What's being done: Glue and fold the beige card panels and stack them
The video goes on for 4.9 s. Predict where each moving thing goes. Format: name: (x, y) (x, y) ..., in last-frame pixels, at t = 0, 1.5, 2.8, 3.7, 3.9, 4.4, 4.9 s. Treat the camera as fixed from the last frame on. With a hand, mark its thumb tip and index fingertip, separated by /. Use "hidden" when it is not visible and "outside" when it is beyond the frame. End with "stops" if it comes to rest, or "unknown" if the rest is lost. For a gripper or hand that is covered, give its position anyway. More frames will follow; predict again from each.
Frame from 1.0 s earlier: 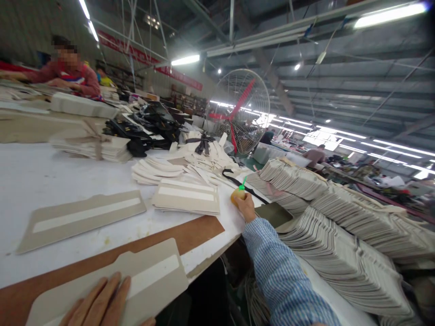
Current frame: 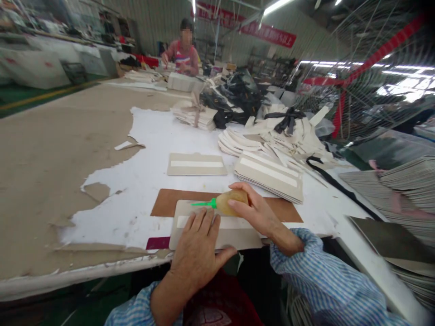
glue bottle with green nozzle: (230, 202) (201, 187) (201, 185) (212, 184) (220, 184) (232, 185) (253, 187)
right hand: (229, 203)/(229, 190) (199, 183)/(200, 182) (198, 181)/(198, 178) (210, 181)/(210, 179) (218, 180)/(217, 179) (228, 181)/(228, 180) (250, 184)/(249, 185)

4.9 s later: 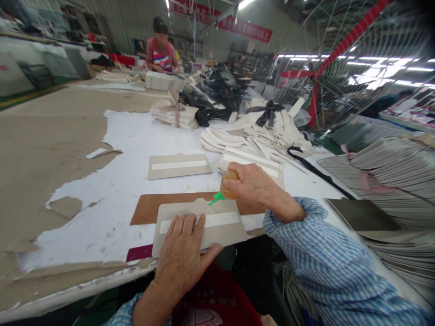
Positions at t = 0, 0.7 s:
glue bottle with green nozzle: (230, 184) (259, 185)
right hand: (230, 180)/(230, 181) (258, 180)/(259, 183)

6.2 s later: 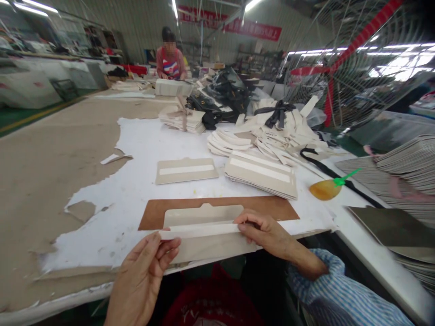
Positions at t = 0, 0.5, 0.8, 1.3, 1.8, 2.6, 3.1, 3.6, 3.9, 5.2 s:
narrow white strip: (203, 230) (204, 214) (204, 214) (205, 213) (204, 213) (204, 211) (204, 210) (208, 210) stops
left hand: (165, 237)/(162, 237) (164, 222)/(166, 230) (165, 217)/(167, 226) (167, 217)/(165, 224) (167, 217)/(166, 220) (167, 216)/(165, 215) (168, 216)/(166, 216) (165, 220)/(162, 213) (202, 234)/(195, 216) (200, 232)/(191, 216)
right hand: (239, 227)/(237, 231) (237, 207)/(236, 210) (235, 208)/(235, 208) (235, 209)/(236, 208) (235, 208)/(237, 209) (239, 209)/(238, 203) (240, 209)/(241, 212) (265, 190)/(258, 194) (225, 220)/(220, 212) (245, 221)/(245, 204)

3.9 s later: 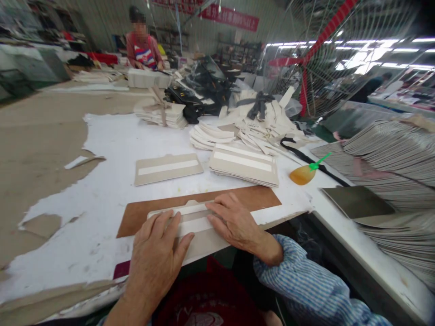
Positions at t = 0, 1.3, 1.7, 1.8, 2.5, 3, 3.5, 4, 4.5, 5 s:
beige card panel with tab: (194, 227) (194, 227) (198, 228) (195, 227) (236, 160) (241, 163) stops
beige card panel with tab: (169, 168) (169, 168) (169, 168) (169, 168) (169, 168) (162, 168) (171, 197) (192, 230) stops
narrow white strip: (190, 209) (190, 209) (194, 207) (190, 207) (237, 149) (242, 152) stops
left hand: (186, 233)/(178, 216) (185, 232)/(175, 217) (181, 231)/(162, 211) (172, 235)/(149, 214) (157, 243)/(140, 228) (166, 236)/(164, 223) (145, 255)/(117, 249) (203, 243)/(200, 226) unknown
right hand: (210, 217)/(205, 209) (230, 214)/(229, 198) (227, 203)/(226, 205) (224, 199)/(223, 207) (244, 158)/(248, 147) (182, 173)/(183, 175) (207, 198)/(204, 200) (220, 245)/(212, 241) (299, 183)/(310, 174) (299, 167)/(310, 167)

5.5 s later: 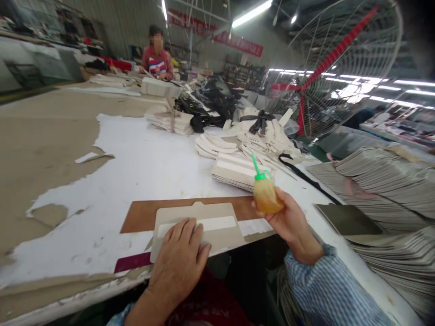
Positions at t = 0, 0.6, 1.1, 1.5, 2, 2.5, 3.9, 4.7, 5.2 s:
glue bottle with green nozzle: (266, 195) (196, 207) (184, 202) (182, 198) (183, 196) (177, 195) (190, 192) (206, 191) (205, 191)
right hand: (275, 189)/(264, 189) (190, 205)/(191, 199) (178, 198)/(185, 198) (177, 195)/(182, 197) (181, 191)/(183, 194) (175, 191)/(177, 192) (190, 188)/(190, 189) (206, 186)/(205, 188) (205, 187)/(204, 189)

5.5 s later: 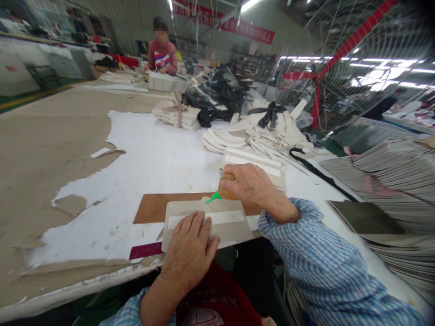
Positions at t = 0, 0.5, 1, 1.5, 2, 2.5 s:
glue bottle with green nozzle: (228, 185) (231, 184) (233, 185) (244, 186) (260, 188) (256, 187)
right hand: (227, 180)/(227, 183) (230, 181)/(230, 184) (233, 181)/(232, 183) (242, 182)/(242, 185) (258, 183)/(258, 185) (254, 181)/(255, 184)

